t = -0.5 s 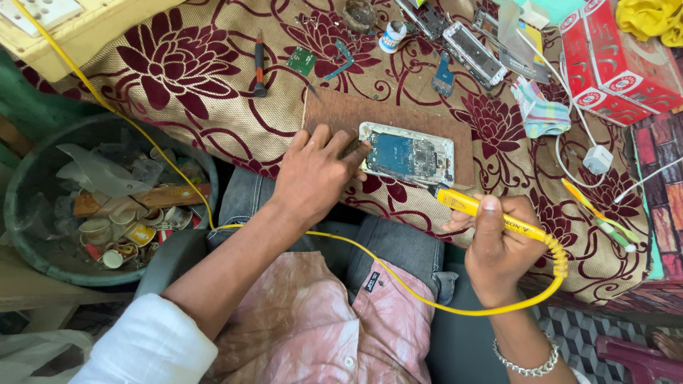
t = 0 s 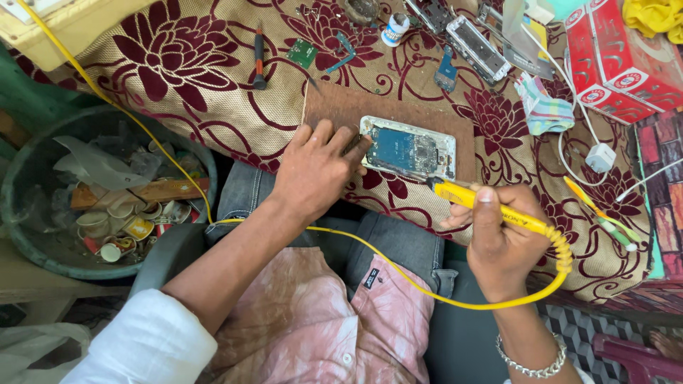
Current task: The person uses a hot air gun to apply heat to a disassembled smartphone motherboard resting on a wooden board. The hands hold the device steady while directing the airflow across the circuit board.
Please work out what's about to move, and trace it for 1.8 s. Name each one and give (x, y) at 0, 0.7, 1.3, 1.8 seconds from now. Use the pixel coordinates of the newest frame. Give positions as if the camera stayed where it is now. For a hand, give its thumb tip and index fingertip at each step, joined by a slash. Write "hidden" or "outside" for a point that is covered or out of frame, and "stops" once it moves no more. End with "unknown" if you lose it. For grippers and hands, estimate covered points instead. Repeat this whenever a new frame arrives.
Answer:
yellow soldering iron: (467, 198) (486, 182) (531, 194) (520, 195)
left hand: (362, 170)/(366, 138) (364, 168)/(360, 123) (356, 154)/(348, 143) (335, 148)/(346, 144)
right hand: (485, 191)/(479, 202) (512, 168)/(505, 179) (566, 185)/(555, 204) (549, 186)/(541, 203)

